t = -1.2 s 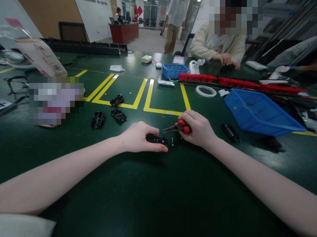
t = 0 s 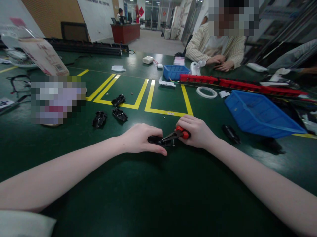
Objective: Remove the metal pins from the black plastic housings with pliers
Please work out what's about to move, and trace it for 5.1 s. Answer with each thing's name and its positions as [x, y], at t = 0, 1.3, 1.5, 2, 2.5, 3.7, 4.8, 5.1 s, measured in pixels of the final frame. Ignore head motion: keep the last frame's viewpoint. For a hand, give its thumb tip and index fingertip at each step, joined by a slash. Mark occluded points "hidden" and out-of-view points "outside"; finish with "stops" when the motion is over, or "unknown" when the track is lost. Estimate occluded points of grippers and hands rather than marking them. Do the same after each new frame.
red-handled needle-nose pliers: [179, 134] [179, 133] [178, 136] [179, 132] [179, 133] [183, 122] [183, 129] [182, 133]
black plastic housing: [158, 141] [158, 141] [158, 144] [157, 140] [158, 140] [160, 134] [160, 138] [159, 142]
left hand: [168, 154]/[158, 144] [169, 156]/[161, 145] [167, 160]/[160, 146] [167, 154]/[158, 139] [168, 154]/[160, 143] [165, 142]/[164, 131] [167, 148]/[171, 137] [164, 154]/[165, 144]
right hand: [179, 133]/[179, 132] [178, 133]/[178, 131] [177, 135]/[178, 134] [178, 133]/[179, 132] [178, 133]/[179, 132] [183, 125]/[182, 117] [181, 126]/[177, 124] [177, 130]/[179, 130]

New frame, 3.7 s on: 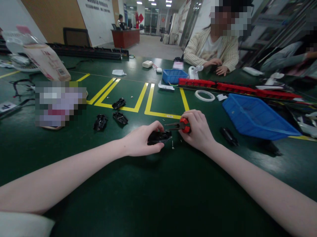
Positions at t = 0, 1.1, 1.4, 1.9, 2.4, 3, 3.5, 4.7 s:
red-handled needle-nose pliers: [182, 125] [182, 132] [181, 136] [182, 132] [181, 130] [182, 134] [183, 135] [191, 126]
black plastic housing: [159, 137] [159, 141] [159, 145] [157, 136] [158, 137] stops
left hand: [164, 145]/[164, 134] [166, 151]/[170, 140] [163, 157]/[165, 146] [158, 139]/[156, 138] [167, 142]/[157, 137] [165, 145]/[156, 138] [165, 144]/[157, 137] [166, 143]/[162, 134]
right hand: [182, 127]/[181, 120] [180, 129]/[176, 127] [176, 133]/[178, 133] [182, 130]/[179, 128] [180, 129]/[180, 128] [182, 133]/[183, 132] [184, 134]/[184, 133] [185, 127]/[188, 126]

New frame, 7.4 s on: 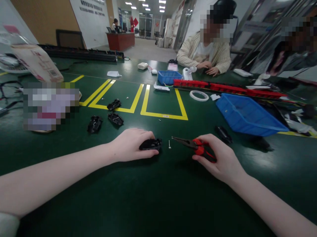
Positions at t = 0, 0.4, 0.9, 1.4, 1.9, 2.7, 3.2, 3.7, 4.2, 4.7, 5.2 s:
red-handled needle-nose pliers: [196, 146] [186, 145] [188, 145] [190, 148] [187, 151] [187, 149] [187, 149] [187, 149] [186, 149] [187, 146] [188, 146]
left hand: [159, 152]/[153, 144] [159, 151]/[154, 142] [166, 151]/[154, 148] [166, 150]/[151, 150] [165, 154]/[150, 151] [163, 151]/[164, 135] [162, 150]/[166, 138] [162, 151]/[166, 139] [163, 149]/[166, 137] [162, 148]/[166, 132] [164, 149]/[161, 137]
right hand: [192, 152]/[194, 139] [186, 153]/[187, 137] [186, 152]/[187, 142] [188, 158]/[189, 144] [187, 162]/[189, 149] [185, 158]/[188, 145] [185, 157]/[188, 145] [185, 156]/[187, 146] [186, 155]/[187, 145] [186, 155]/[189, 142] [186, 154]/[191, 141]

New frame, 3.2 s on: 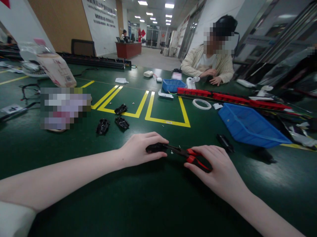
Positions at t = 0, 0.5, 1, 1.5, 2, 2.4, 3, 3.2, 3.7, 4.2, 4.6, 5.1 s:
left hand: [164, 155]/[168, 144] [164, 155]/[168, 144] [165, 153]/[168, 142] [164, 152]/[169, 138] [166, 153]/[164, 142] [164, 153]/[161, 142] [166, 152]/[162, 149] [166, 153]/[163, 149] [166, 155]/[165, 145] [165, 156]/[165, 144] [166, 155]/[167, 146] [165, 154]/[164, 145]

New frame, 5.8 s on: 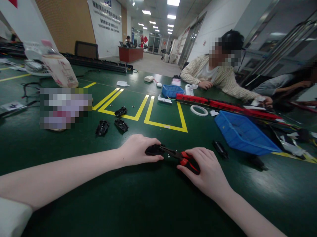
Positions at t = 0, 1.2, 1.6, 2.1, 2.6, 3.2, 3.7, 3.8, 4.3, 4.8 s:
red-handled needle-nose pliers: [182, 158] [183, 158] [183, 151] [179, 137] [180, 137] [182, 134] [181, 136] [181, 136] [180, 138] [180, 139]
black plastic housing: [155, 150] [156, 150] [158, 149] [161, 137] [161, 137] [160, 137] [160, 139] stops
left hand: [163, 158]/[161, 147] [163, 161]/[165, 149] [165, 159]/[165, 149] [166, 146]/[165, 136] [168, 144]/[163, 136] [168, 141]/[159, 138] [168, 145]/[165, 139] [168, 144]/[168, 134] [167, 145]/[170, 128] [167, 145]/[171, 134]
right hand: [179, 164]/[184, 155] [187, 164]/[184, 156] [189, 155]/[184, 148] [182, 137]/[181, 135] [181, 139]/[181, 138] [183, 137]/[181, 133] [184, 137]/[180, 133] [183, 136]/[180, 134] [181, 138]/[179, 134] [181, 138]/[180, 138]

